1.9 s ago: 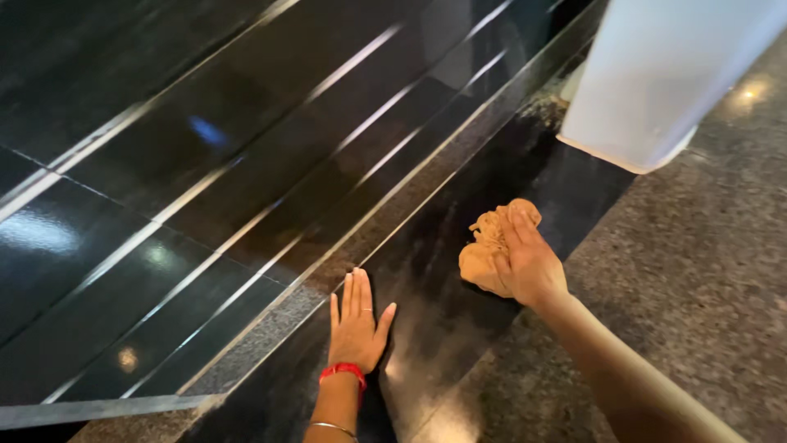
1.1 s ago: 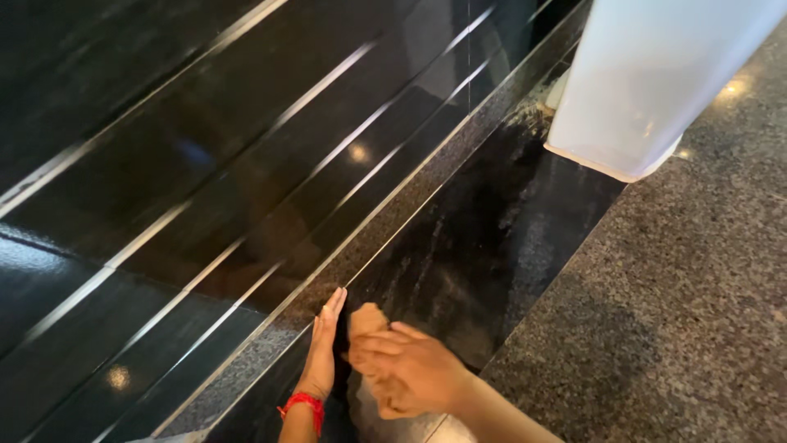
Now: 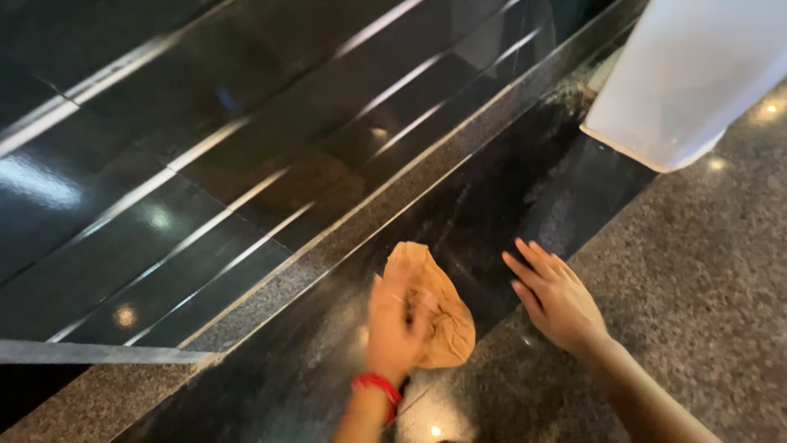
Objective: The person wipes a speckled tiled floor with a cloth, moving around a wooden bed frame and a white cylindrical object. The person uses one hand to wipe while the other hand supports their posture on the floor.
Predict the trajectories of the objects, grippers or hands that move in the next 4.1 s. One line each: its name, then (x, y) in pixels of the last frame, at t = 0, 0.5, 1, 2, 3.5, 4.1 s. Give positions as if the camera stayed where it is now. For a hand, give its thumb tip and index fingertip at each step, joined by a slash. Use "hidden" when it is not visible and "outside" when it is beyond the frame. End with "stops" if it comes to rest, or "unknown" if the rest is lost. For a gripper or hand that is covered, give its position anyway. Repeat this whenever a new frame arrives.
tan cleaning cloth: (427, 308) (409, 229) (300, 308) (439, 268) (555, 246) (536, 175)
left hand: (428, 300)/(414, 263) (437, 246)/(421, 217) (334, 301)/(310, 298) (437, 263)/(448, 279) (468, 235)/(466, 211) (413, 250)/(386, 219)
right hand: (511, 281)/(504, 250) (515, 284)/(507, 253) (514, 288)/(505, 257) (427, 291)/(431, 252) (538, 253)/(554, 228) (528, 195)/(546, 161)

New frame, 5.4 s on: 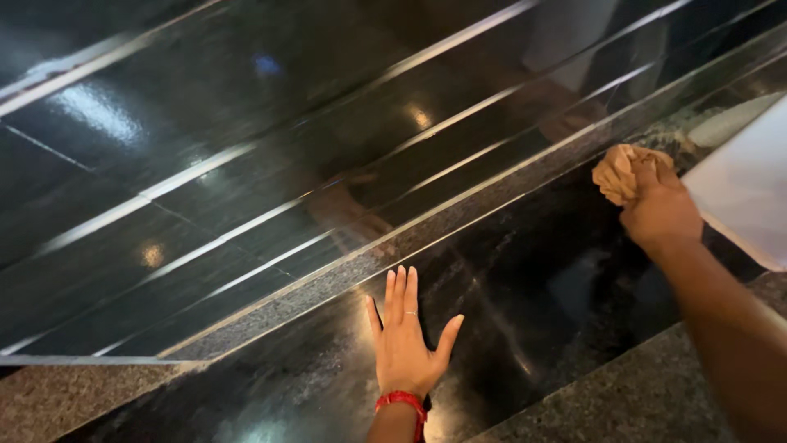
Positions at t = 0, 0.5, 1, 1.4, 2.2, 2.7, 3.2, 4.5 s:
tan cleaning cloth: (627, 174) (445, 273) (569, 295) (485, 337) (307, 315) (273, 321) outside (350, 377)
left hand: (459, 316)/(406, 269) (449, 309)/(412, 270) (450, 301)/(418, 274) (434, 299)/(411, 272) (332, 344)/(310, 306) (319, 327)/(298, 299) (142, 427)/(110, 413) (393, 406)/(371, 365)
right hand: (624, 204)/(628, 161) (451, 305)/(437, 274) (585, 337)/(580, 289) (512, 377)/(484, 336) (339, 344)/(324, 295) (381, 356)/(369, 318) (377, 351)/(365, 314) (411, 324)/(394, 296)

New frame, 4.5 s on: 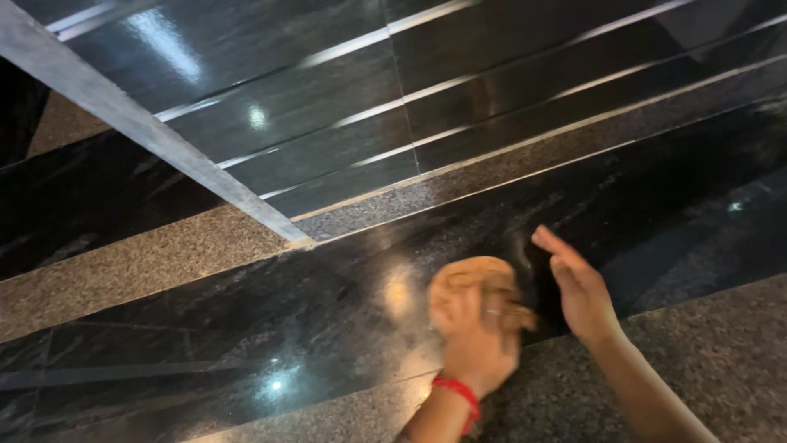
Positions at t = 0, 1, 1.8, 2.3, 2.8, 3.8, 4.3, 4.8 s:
tan cleaning cloth: (476, 293) (567, 260) (701, 366) outside (712, 411) outside outside outside
left hand: (512, 327)/(497, 289) (481, 263)/(480, 244) (597, 252)/(580, 216) (590, 255)/(578, 222) (596, 260)/(586, 228) outside outside outside
right hand: (553, 258)/(540, 230) (529, 252)/(533, 232) (673, 353)/(675, 329) outside (690, 427)/(708, 378) outside outside outside

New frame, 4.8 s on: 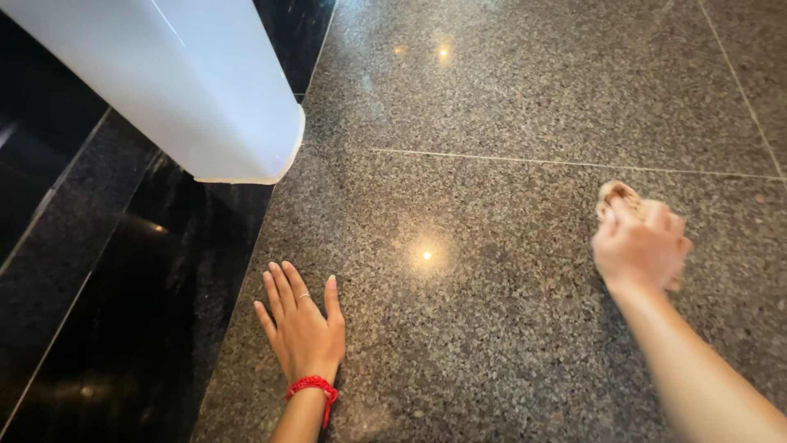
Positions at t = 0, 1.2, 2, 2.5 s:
tan cleaning cloth: (632, 221) (403, 184) (563, 315) (549, 255)
left hand: (330, 282)/(281, 264) (311, 289)/(285, 273) stops
right hand: (606, 215)/(609, 209) (388, 189)/(384, 183) (541, 314)/(539, 299) (526, 262)/(524, 247)

